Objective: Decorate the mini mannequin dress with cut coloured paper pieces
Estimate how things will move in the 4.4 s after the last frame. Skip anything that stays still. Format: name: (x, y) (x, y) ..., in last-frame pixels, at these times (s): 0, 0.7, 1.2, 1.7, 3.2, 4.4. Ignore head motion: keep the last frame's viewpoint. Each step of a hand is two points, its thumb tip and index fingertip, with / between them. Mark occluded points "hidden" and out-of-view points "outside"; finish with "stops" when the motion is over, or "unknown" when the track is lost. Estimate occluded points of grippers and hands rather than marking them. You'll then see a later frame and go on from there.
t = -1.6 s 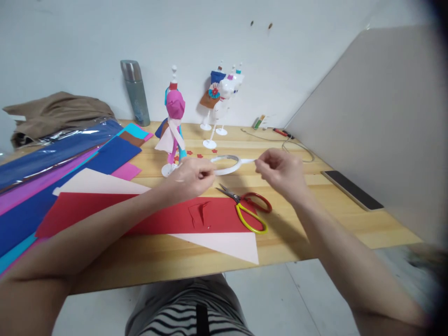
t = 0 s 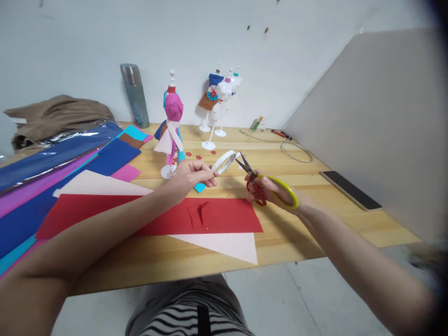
white tape roll: (224, 162) (223, 163) (228, 167) (227, 164) (230, 167) (229, 171)
scissors with red and yellow handles: (263, 183) (245, 185) (248, 188) (254, 186) (247, 193) (250, 199)
left hand: (215, 176)/(211, 182) (213, 175)/(211, 180) (219, 180)/(213, 183) (219, 178)/(211, 181) (221, 184)/(216, 187) (220, 195)/(214, 195)
right hand: (258, 178)/(248, 182) (246, 191)/(244, 183) (247, 176)/(244, 172) (255, 190)/(250, 178) (242, 188)/(232, 199) (254, 170)/(242, 154)

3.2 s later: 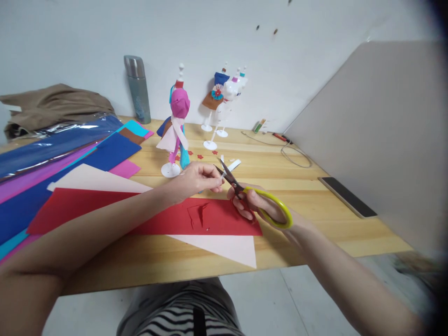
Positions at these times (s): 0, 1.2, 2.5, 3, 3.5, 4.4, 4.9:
white tape roll: (232, 168) (230, 172) (240, 179) stops
left hand: (224, 185)/(219, 188) (222, 197)/(216, 196) (222, 187)/(216, 191) (216, 166)/(210, 175) (199, 190)/(202, 176) (158, 133)/(158, 134) (167, 121)/(177, 105)
right hand: (247, 190)/(235, 201) (257, 172)/(245, 155) (235, 164)/(228, 162) (211, 158)/(222, 165) (205, 163)/(215, 171) (173, 140)/(173, 147) (174, 138)/(183, 147)

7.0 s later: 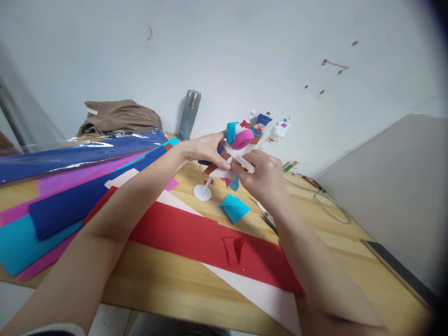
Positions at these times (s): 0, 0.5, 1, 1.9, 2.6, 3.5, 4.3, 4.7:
right hand: (235, 162)/(241, 175) (236, 162)/(241, 174) (235, 162)/(238, 172) (240, 164)/(248, 171) (236, 164)/(241, 170) (231, 163)/(239, 169) (231, 162)/(241, 169) (238, 155)/(248, 168)

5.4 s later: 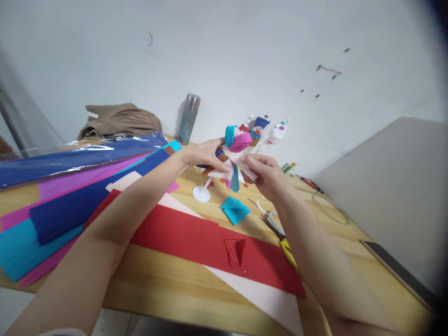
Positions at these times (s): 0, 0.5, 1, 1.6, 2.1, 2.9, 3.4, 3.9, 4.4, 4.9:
right hand: (243, 158)/(245, 174) (246, 155)/(247, 174) (229, 166)/(238, 172) (231, 167)/(235, 172) (234, 167)/(242, 173) (235, 168)/(247, 177) (233, 167)/(242, 174) (236, 165)/(242, 172) (232, 171)/(238, 176) (237, 176)/(246, 181)

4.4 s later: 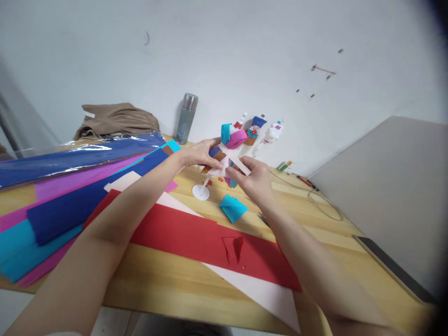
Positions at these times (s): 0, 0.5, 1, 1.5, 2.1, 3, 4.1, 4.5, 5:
mini mannequin with magenta and teal paper dress: (226, 157) (225, 158) (225, 156) (225, 155) (226, 155) (228, 154) (240, 141) stops
small folded red paper piece: (232, 249) (232, 249) (232, 249) (232, 249) (232, 249) (232, 245) (273, 192) (279, 186) (280, 171)
left hand: (225, 168)/(235, 147) (221, 167)/(235, 148) (224, 151)/(232, 140) (232, 147)/(226, 151) (228, 159)/(228, 153) (234, 158)/(221, 154) (263, 191)/(272, 182) (267, 185)/(267, 187) (273, 178)/(272, 171)
right hand: (230, 170)/(235, 175) (234, 174)/(243, 180) (244, 169)/(250, 178) (223, 170)/(222, 178) (219, 176)/(217, 180) (242, 245)/(241, 249) (269, 192)/(256, 190) (281, 183)/(259, 185) (285, 170)/(281, 172)

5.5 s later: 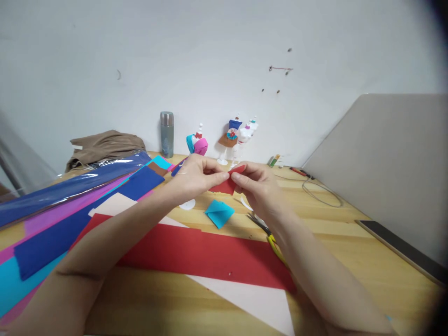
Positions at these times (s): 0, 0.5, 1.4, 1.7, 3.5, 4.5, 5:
mini mannequin with magenta and teal paper dress: (197, 153) (197, 153) (194, 164) (195, 165) (193, 166) (192, 163) (194, 162)
small folded red paper piece: (227, 183) (232, 179) (219, 184) (218, 186) (199, 180) (189, 178) (197, 188)
left hand: (228, 175)/(224, 186) (201, 169)/(210, 164) (204, 192)/(200, 189) (196, 177)/(192, 185) (191, 159)/(187, 159) (201, 163)/(204, 153) (200, 160)/(204, 149)
right hand: (228, 173)/(232, 179) (233, 171)/(240, 174) (222, 177)/(226, 180) (219, 179)/(225, 183) (206, 173)/(211, 175) (199, 171)/(201, 174) (203, 181)/(210, 185)

